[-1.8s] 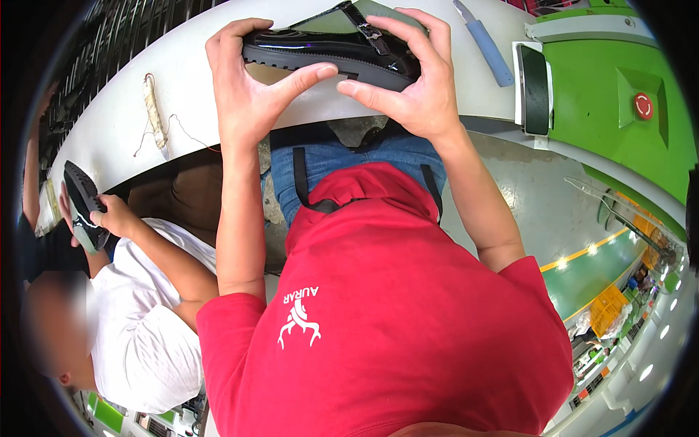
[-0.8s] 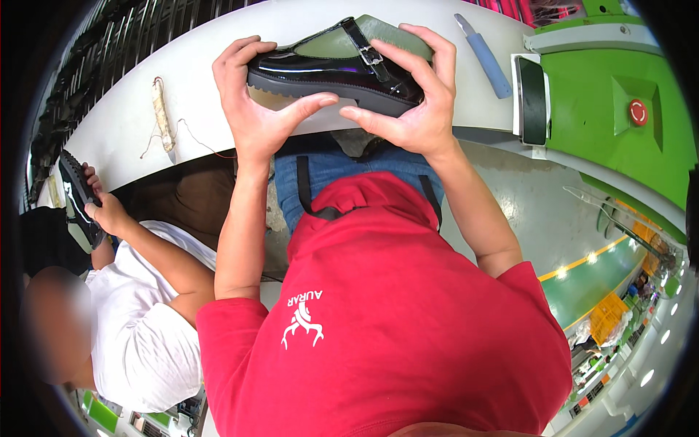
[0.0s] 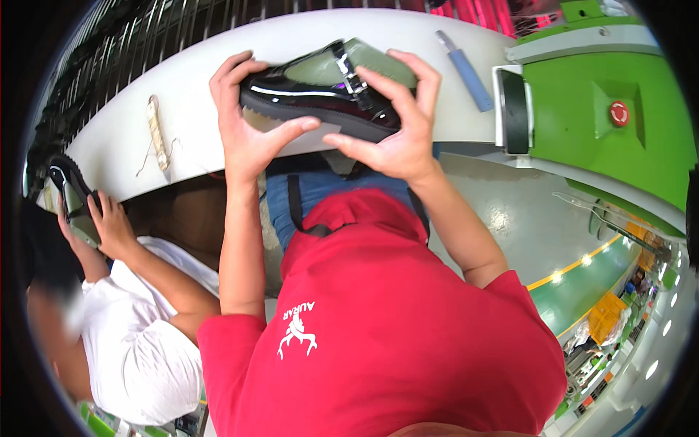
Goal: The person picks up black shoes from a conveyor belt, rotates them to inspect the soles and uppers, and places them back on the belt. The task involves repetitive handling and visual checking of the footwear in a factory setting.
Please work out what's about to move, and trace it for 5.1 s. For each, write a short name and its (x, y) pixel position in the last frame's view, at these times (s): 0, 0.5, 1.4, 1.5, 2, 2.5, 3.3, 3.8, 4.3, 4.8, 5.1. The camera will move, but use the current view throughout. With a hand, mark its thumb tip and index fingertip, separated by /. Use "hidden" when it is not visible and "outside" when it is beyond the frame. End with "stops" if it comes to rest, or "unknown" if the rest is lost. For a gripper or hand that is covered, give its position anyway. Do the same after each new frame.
black patent buckle shoe with sole: (325, 93) (342, 77) hidden hidden hidden hidden hidden hidden hidden hidden hidden
black rubber sole: hidden hidden hidden hidden hidden hidden (489, 1) (343, 84) (337, 72) (358, 93) (352, 101)
left hand: (316, 120)/(266, 66) (292, 111)/(244, 57) (309, 89)/(277, 62) (313, 90)/(281, 63) (315, 91)/(283, 67) (320, 90)/(292, 68) (262, 44)/(279, 27) (316, 118)/(311, 88) (299, 44)/(313, 69) (302, 7)/(317, 6) (301, 37)/(312, 38)
right hand: (333, 139)/(362, 71) (355, 132)/(376, 67) unknown

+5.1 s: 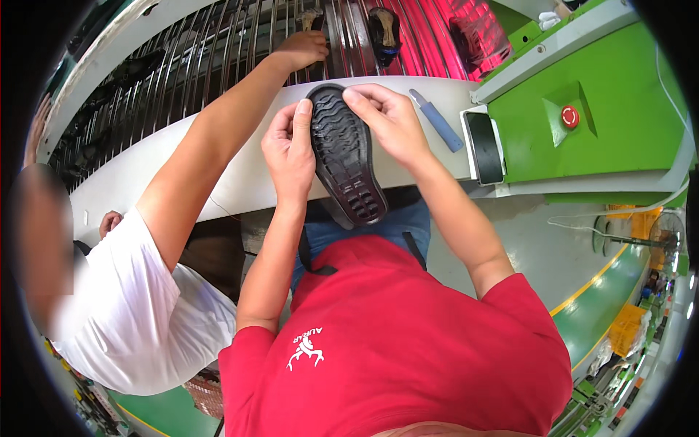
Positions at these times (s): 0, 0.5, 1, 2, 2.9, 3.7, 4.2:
black rubber sole: (345, 155) (342, 156) (345, 157) (323, 126) (297, 113) (294, 114) (320, 84)
black patent shoe upper on green last: (383, 35) (378, 31) (402, 19) (399, 116) (340, 166) (340, 170) (338, 173)
left hand: (304, 105)/(312, 105) (307, 105)/(310, 109) (313, 104)/(315, 107) (219, 78)/(292, 55) (340, 120)/(309, 71) (337, 124)/(305, 78) (284, 100)/(300, 81)
right hand: (354, 90)/(344, 91) (363, 45)/(391, 25) (435, 26)/(396, 23) (378, 186)/(422, 124) (349, 231)/(378, 160) stops

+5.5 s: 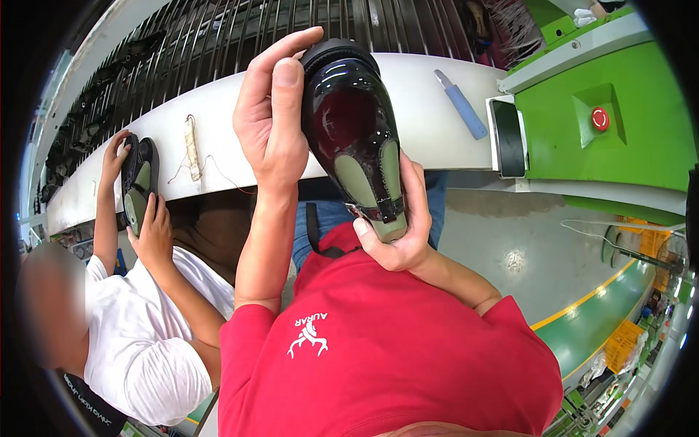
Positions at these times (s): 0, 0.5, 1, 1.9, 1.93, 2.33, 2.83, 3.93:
black rubber sole: (333, 50) (324, 62) (324, 68) (335, 63) (334, 61) (312, 58) (310, 65) (314, 68)
left hand: (296, 62)/(295, 26) (357, 98)/(312, 34) (360, 107)/(308, 40) (301, 67)/(308, 44) (295, 61)/(308, 42) (319, 81)/(292, 36) (343, 95)/(300, 37) (351, 101)/(304, 44)

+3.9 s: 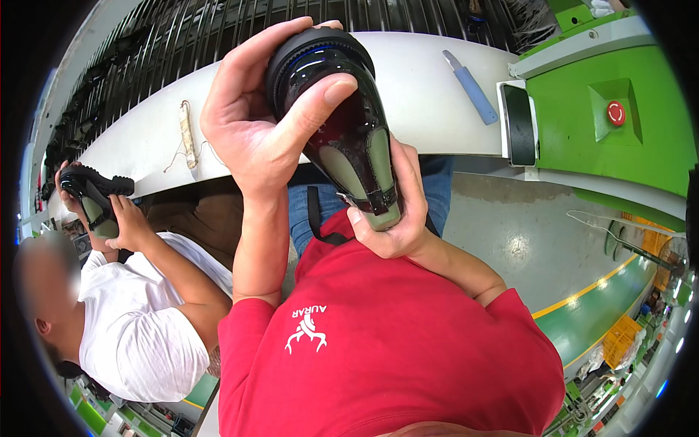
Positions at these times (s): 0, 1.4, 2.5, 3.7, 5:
black rubber sole: (308, 46) (316, 69) (365, 69) (342, 72) (349, 144)
black patent shoe upper on green last: (346, 135) (357, 159) (425, 86) (330, 127) (323, 190)
left hand: (351, 81)/(297, 19) (371, 117)/(325, 34) (365, 103)/(342, 55) (269, 115)/(258, 81) (286, 150)/(293, 108)
right hand: (360, 209)/(390, 130) (364, 222)/(398, 145) (427, 175)/(432, 95) (359, 184)/(373, 114) (340, 117)/(321, 106)

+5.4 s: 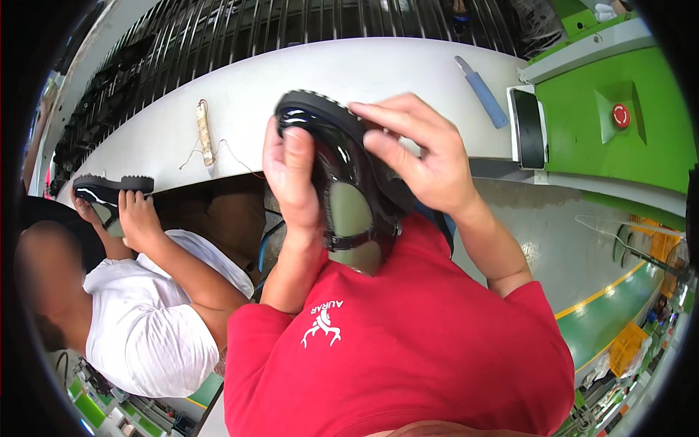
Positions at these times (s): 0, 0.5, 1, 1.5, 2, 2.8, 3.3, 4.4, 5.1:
black rubber sole: (366, 147) (312, 68) (282, 100) (462, 138) (433, 73) (437, 75) (456, 83) (488, 154) (489, 106)
black patent shoe upper on green last: (342, 186) (340, 150) (357, 149) (430, 97) (372, 68) (386, 74) (412, 97) (432, 172) (424, 110)
left hand: (292, 135)/(310, 109) (318, 102)/(241, 58) (318, 83)/(293, 56) (432, 154)/(390, 38) (400, 81)/(360, 24) (406, 74)/(364, 41) (428, 138)/(394, 69) (457, 197)/(421, 132) (455, 118)/(408, 92)
right hand: (364, 153)/(357, 112) (364, 222)/(400, 156) (381, 217)/(414, 147) (420, 100)/(428, 53) (484, 9)/(399, 6) (473, 19)/(406, 12) (471, 77)/(432, 44) (496, 195)/(476, 125) (474, 87)/(456, 64)

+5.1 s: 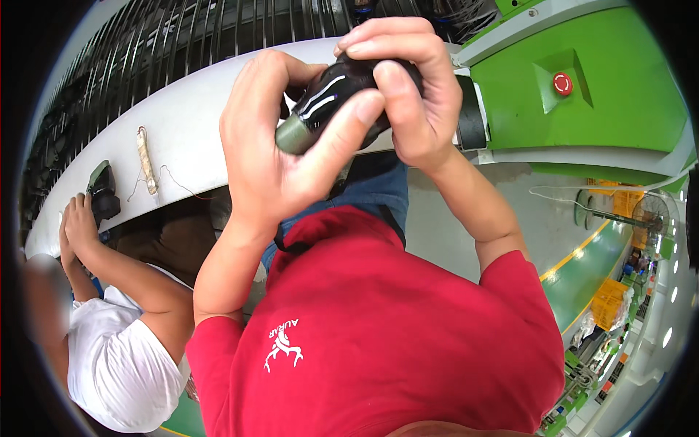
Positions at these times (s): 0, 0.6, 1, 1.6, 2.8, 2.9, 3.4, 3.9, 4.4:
black rubber sole: (402, 87) (376, 60) (386, 81) (261, 165) (288, 140) (291, 141) (316, 128) (325, 106) (295, 123)
black patent shoe upper on green last: (333, 104) (336, 86) (338, 94) (249, 126) (274, 117) (277, 118) (302, 106) (293, 97) (302, 97)
left hand: (367, 107)/(317, 88) (317, 50)/(308, 69) (340, 84)/(311, 88) (164, 114)/(211, 78) (286, 156)/(239, 94) (287, 158)/(239, 96) (300, 137)/(286, 73) (300, 140)/(274, 74) (279, 125)/(212, 77)
right hand: (383, 71)/(362, 51) (397, 29)/(360, 14) (394, 42)/(357, 38) (303, 167)/(300, 86) (306, 133)/(308, 76) (308, 132)/(310, 81) (334, 139)/(335, 76) (333, 158)/(385, 47) (333, 141)/(338, 62)

